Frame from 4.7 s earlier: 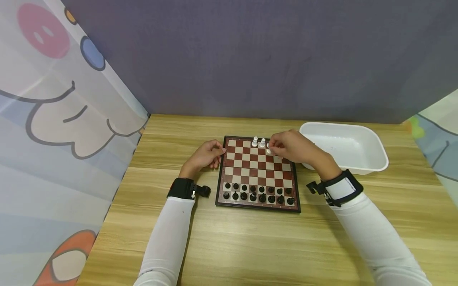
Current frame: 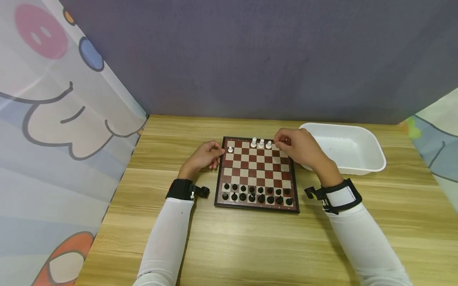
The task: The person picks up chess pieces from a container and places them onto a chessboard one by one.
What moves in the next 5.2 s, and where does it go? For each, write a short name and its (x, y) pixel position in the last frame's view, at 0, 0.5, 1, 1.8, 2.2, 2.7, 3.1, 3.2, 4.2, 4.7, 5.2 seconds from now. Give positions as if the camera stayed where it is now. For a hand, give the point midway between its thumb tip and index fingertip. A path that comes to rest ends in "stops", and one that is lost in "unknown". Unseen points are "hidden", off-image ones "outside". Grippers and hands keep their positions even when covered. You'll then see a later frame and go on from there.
right hand: (277, 143) (304, 134) (314, 134) (307, 138) (305, 140) (305, 139) (306, 141) (307, 141) (309, 139) (310, 139) (312, 135)

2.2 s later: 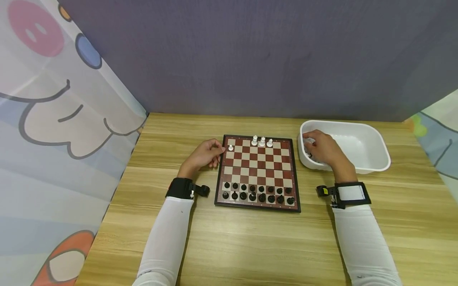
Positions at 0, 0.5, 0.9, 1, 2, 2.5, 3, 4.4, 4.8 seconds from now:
white chess pawn: hidden hidden hidden hidden (312, 139) (309, 137) (308, 136) (288, 139) (280, 146)
right hand: (307, 138) (307, 138) (308, 139) (309, 139) (311, 137) (312, 138) (314, 133) (292, 135) (282, 143)

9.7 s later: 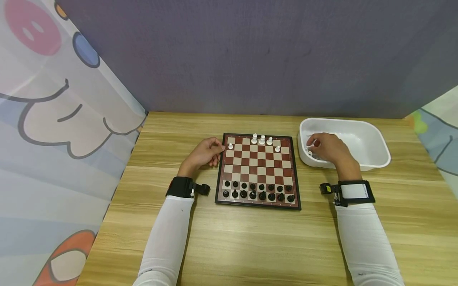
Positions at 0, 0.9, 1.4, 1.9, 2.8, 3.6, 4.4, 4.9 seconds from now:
white chess pawn: hidden (311, 144) (311, 142) (311, 140) (312, 134) (311, 130) (305, 132) (300, 133)
right hand: (312, 148) (315, 145) (315, 141) (314, 139) (317, 134) (317, 130) (312, 132) (307, 131)

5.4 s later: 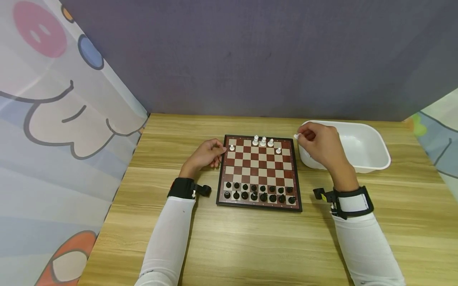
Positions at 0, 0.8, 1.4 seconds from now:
white chess pawn: (296, 136) (280, 144) hidden
right hand: (303, 134) (285, 142) unknown

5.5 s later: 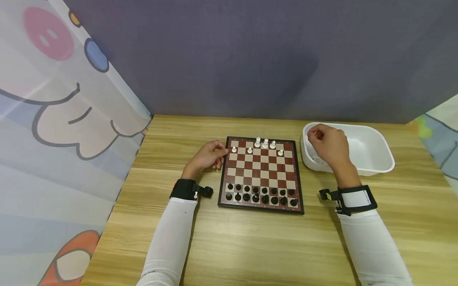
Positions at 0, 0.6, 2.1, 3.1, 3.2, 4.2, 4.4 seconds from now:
right hand: (314, 132) (317, 140) (315, 146) stops

